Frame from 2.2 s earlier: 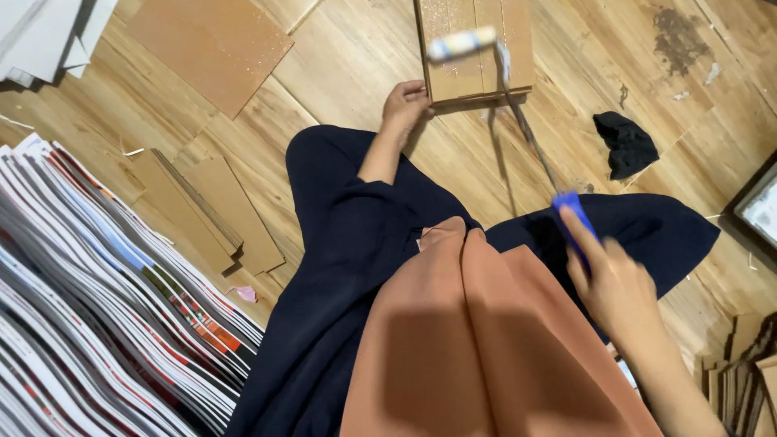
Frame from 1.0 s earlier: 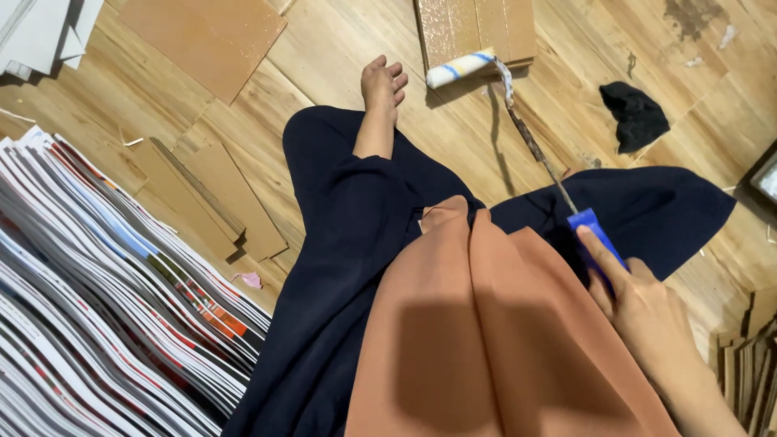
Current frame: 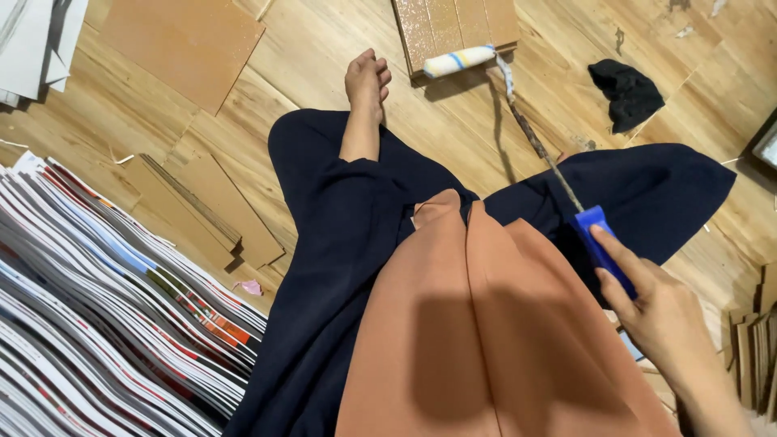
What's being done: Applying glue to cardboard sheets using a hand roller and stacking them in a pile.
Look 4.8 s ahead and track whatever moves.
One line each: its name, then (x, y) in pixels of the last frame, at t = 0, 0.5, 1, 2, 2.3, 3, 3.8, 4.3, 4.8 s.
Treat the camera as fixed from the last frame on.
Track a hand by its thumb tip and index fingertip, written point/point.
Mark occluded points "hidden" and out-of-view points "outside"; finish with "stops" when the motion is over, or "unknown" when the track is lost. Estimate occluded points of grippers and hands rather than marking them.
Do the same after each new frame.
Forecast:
hand roller with blue handle: (548, 159) (497, 44) (497, 65) outside outside (549, 86) outside (745, 247) (745, 247)
cardboard sheet made of strips: (455, 24) (455, 24) (455, 24) (455, 24) (455, 24) (455, 24) (455, 24) (455, 24) (457, 1)
left hand: (373, 64)/(371, 49) (414, 74)/(403, 59) (413, 73)/(405, 62) (409, 74)/(400, 61) (409, 77)/(400, 62) (409, 73)/(400, 60) (410, 75)/(401, 50) (410, 73)/(406, 47) (414, 75)/(407, 49)
right hand: (601, 277)/(598, 226) (541, 150)/(533, 102) (544, 175)/(537, 123) (535, 88)/(531, 40) (595, 100)/(600, 47) (580, 200)/(579, 154) (773, 254)/outside (677, 73)/(662, 61) (533, 24)/(517, 20)

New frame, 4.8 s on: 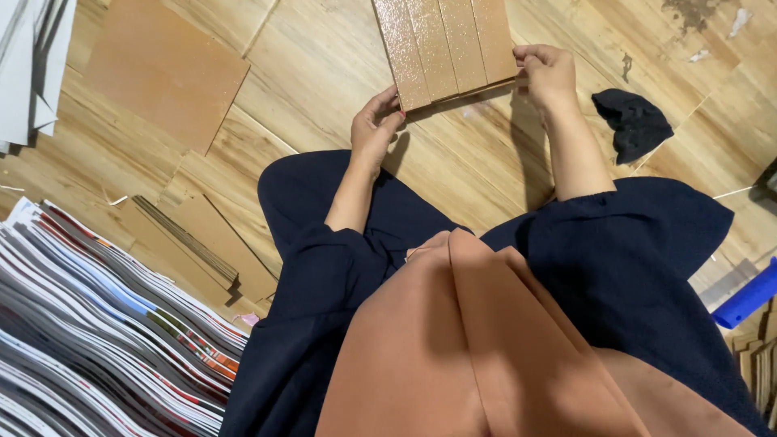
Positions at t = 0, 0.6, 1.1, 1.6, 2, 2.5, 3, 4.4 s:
left hand: (403, 115)/(395, 87) (399, 113)/(393, 91) (400, 107)/(396, 88) (403, 101)/(402, 88) (407, 98)/(406, 89) (400, 96)/(408, 90) (403, 96)/(400, 87) (407, 102)/(400, 88)
right hand: (530, 57)/(512, 52) (524, 57)/(512, 59) (524, 48)/(517, 53) (533, 48)/(521, 54) (526, 47)/(522, 54) (536, 40)/(525, 52) (527, 47)/(514, 59) (535, 43)/(521, 56)

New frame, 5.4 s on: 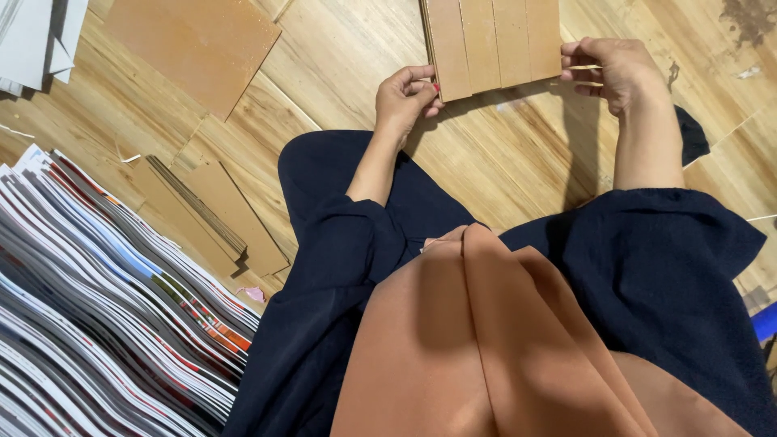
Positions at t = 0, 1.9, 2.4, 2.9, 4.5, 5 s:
hand roller with blue handle: (765, 323) (765, 323) (765, 323) (765, 323) outside outside
cardboard sheet made of strips: (493, 36) outside hidden hidden hidden hidden
left hand: (436, 86)/(436, 72) (374, 20)/outside unknown
right hand: (576, 42)/(564, 50) (582, 9)/outside (519, 30)/outside (536, 35)/(563, 3) outside outside

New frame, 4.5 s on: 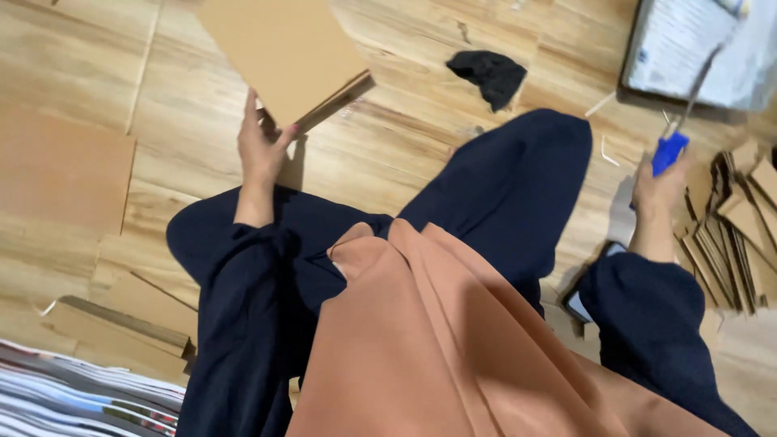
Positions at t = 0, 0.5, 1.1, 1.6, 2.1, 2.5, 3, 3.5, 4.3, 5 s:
hand roller with blue handle: (692, 100) (710, 95) (412, 107) (347, 89) (392, 129) (379, 121) (331, 58) (392, 112) (439, 160) (365, 83)
left hand: (296, 128)/(254, 89) (295, 127)/(255, 91) (277, 126)/(257, 100) (281, 125)/(257, 99) (286, 128)/(269, 106) (279, 129)/(272, 116) (278, 130)/(272, 113) (279, 130)/(270, 112) (279, 129)/(271, 111) (285, 126)/(270, 108)
right hand: (650, 154)/(690, 144) (704, 182)/(726, 151) (502, 201)/(486, 154) (421, 164)/(401, 121) (469, 211)/(449, 169) (465, 204)/(439, 163) (410, 140)/(389, 99) (467, 201)/(450, 160) (512, 253)/(495, 205) (432, 162)/(414, 124)

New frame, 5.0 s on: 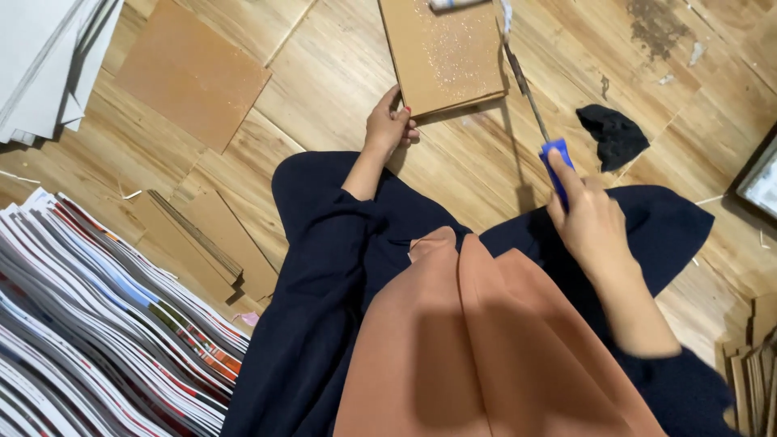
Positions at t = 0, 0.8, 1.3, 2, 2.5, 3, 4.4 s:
hand roller with blue handle: (529, 97) (463, 60) (460, 70) (497, 164) (514, 196) (535, 219) (573, 55)
left hand: (406, 106)/(397, 84) (406, 107)/(396, 87) (406, 106)/(399, 90) (349, 107)/(356, 95) (345, 104)/(348, 95) (348, 102)/(352, 93) (399, 107)/(396, 83)
right hand: (551, 192)/(548, 151) (519, 152)/(507, 112) (519, 168)/(504, 122) (563, 264)/(546, 216) (575, 296)/(559, 245) (593, 326)/(586, 273) (592, 148)/(592, 94)

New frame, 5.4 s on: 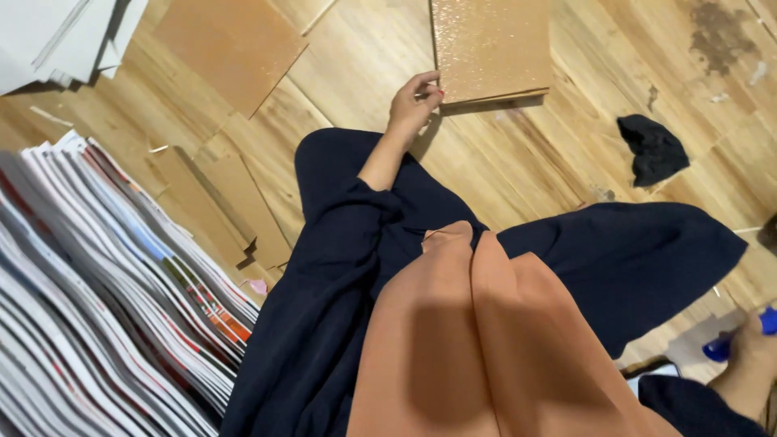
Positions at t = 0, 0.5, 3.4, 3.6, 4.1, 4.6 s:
hand roller with blue handle: (753, 330) (764, 319) outside outside outside outside
left hand: (438, 95)/(439, 74) (435, 89)/(434, 76) (478, 113)/(445, 54) (464, 100)/(439, 41) (459, 91)/(439, 30) (470, 92)/(445, 31)
right hand: (750, 309)/(749, 326) (735, 172)/(735, 168) (748, 276)/outside (722, 297)/outside outside outside

